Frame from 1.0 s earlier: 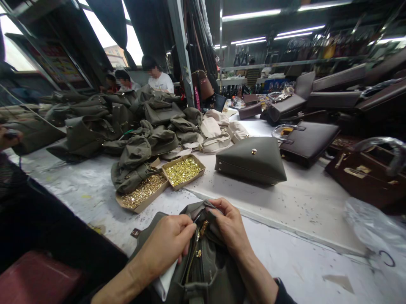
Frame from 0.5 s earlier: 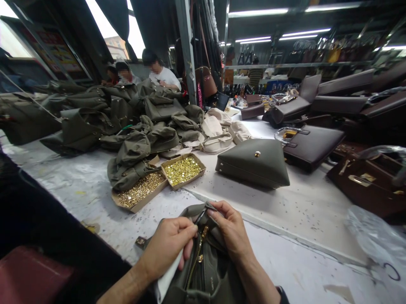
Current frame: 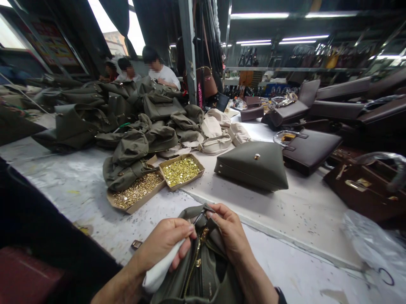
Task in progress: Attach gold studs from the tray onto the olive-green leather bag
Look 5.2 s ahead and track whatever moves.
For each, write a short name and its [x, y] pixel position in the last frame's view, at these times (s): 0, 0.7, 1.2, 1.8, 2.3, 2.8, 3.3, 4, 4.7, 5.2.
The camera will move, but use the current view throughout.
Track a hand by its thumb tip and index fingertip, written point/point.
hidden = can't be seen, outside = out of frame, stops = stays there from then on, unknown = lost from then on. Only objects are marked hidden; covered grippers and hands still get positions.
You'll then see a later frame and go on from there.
olive-green leather bag: [198, 266] [187, 272] [177, 275] [188, 285] [195, 283] [199, 285] [194, 275] [194, 264] [200, 268] [197, 277]
awl with white-wrapped handle: [169, 258] [143, 254] hidden hidden hidden [145, 222] stops
left hand: [197, 226]/[194, 239] [173, 220]/[170, 233] [163, 204]/[166, 199] [196, 230]/[199, 222] [202, 225]/[202, 207] [206, 215]/[206, 206] [202, 214]/[205, 211] [200, 215]/[204, 212] [194, 223]/[204, 215] [185, 237]/[191, 224]
right hand: [207, 213]/[206, 210] [205, 218]/[208, 212] [200, 224]/[201, 215] [205, 218]/[201, 211] [198, 234]/[200, 213] [201, 229]/[203, 213] [206, 227]/[206, 218] [209, 227]/[206, 221] [212, 233]/[204, 229] [208, 240]/[201, 228]

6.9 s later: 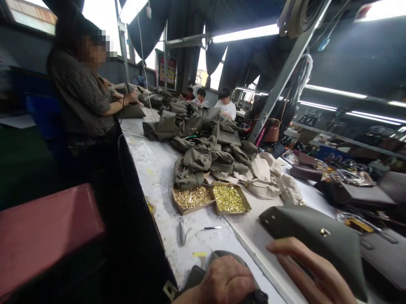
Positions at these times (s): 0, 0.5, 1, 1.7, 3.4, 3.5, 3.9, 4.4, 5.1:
olive-green leather bag: [219, 283] [212, 277] [212, 273] outside outside outside outside outside outside
small gold stud: hidden hidden hidden [235, 211] hidden hidden hidden hidden [264, 281]
left hand: [253, 300]/[259, 292] [246, 297]/[249, 292] [242, 298]/[250, 289] [248, 303]/[254, 288] unknown
right hand: [275, 266]/[266, 259] [200, 202]/[197, 204] [197, 198]/[195, 200] [236, 216]/[237, 213] [264, 285]/[259, 293] [264, 284]/[259, 292] [264, 290]/[260, 291] [264, 287]/[258, 291] [268, 286]/[255, 281]

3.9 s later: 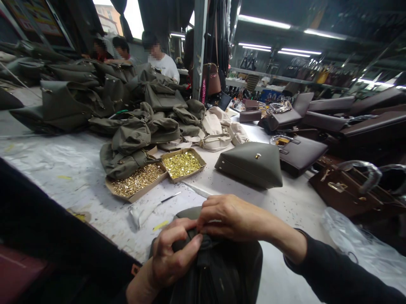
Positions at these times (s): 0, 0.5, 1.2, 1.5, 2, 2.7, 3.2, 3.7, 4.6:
olive-green leather bag: [211, 267] [210, 269] [210, 266] [210, 266] [210, 265] [209, 269] [210, 277] [207, 283] [227, 245]
left hand: [191, 241]/[200, 245] [191, 243]/[196, 242] [189, 243]/[198, 242] [190, 245]/[199, 244] [188, 243]/[198, 242] [191, 246]/[188, 243] [190, 242]/[186, 242] [194, 220]/[197, 208] [182, 221]/[190, 202]
right hand: [202, 233]/[200, 234] [197, 233]/[197, 236] [201, 230]/[193, 231] [199, 234]/[198, 235] [200, 233]/[196, 235] [200, 237]/[201, 239] [193, 236]/[204, 239] outside [284, 239]/[270, 227]

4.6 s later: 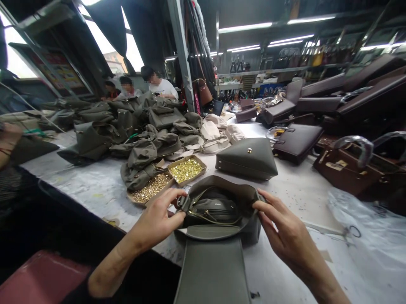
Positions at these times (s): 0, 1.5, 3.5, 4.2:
olive-green leather bag: [217, 226] [209, 216] [226, 237] [201, 231]
left hand: [181, 212]/[186, 197] [195, 203]/[198, 194] unknown
right hand: [265, 216]/[254, 208] [234, 195]/[239, 184] [241, 195]/[235, 189] [212, 184]/[208, 179]

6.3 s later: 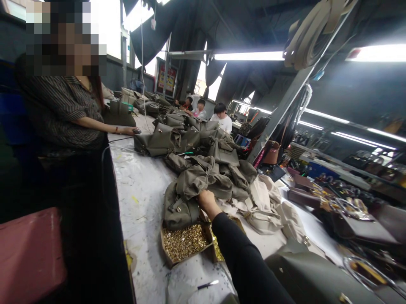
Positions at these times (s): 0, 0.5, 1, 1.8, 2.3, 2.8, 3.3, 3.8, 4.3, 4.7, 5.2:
small gold stud: hidden hidden [206, 213] outside outside hidden hidden hidden hidden hidden hidden
right hand: [196, 199]/[199, 196] [198, 197]/[202, 195] [205, 208]/[207, 210] outside outside outside outside outside outside outside outside

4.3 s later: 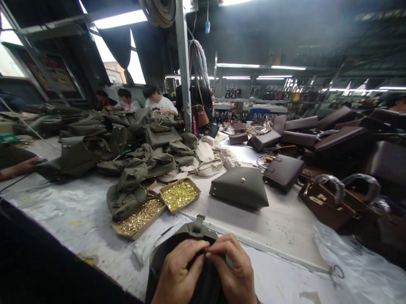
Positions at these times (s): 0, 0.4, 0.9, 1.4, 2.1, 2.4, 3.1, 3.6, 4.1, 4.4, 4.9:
olive-green leather bag: [202, 275] [201, 292] [203, 291] [201, 288] [203, 288] [205, 286] [206, 286] [205, 286] [204, 286] [207, 284] [208, 281]
small gold stud: hidden hidden hidden [202, 262] [195, 246] [194, 240] [188, 243] hidden hidden hidden hidden
left hand: [203, 254]/[211, 247] [203, 258]/[210, 253] [203, 253]/[208, 250] [198, 263]/[206, 265] [191, 248]/[194, 244] [193, 241]/[192, 238] [183, 245]/[184, 241] [183, 245]/[185, 243] [191, 237]/[192, 235] [191, 236]/[192, 234] [190, 235]/[188, 233]
right hand: [212, 251]/[210, 256] [211, 253]/[209, 257] [213, 252]/[207, 251] [202, 242]/[198, 227] [194, 221]/[192, 221] [197, 214]/[197, 216] [191, 236]/[188, 231] [194, 232]/[189, 226] [193, 219]/[192, 220] [194, 221]/[194, 220] [196, 221]/[194, 221]

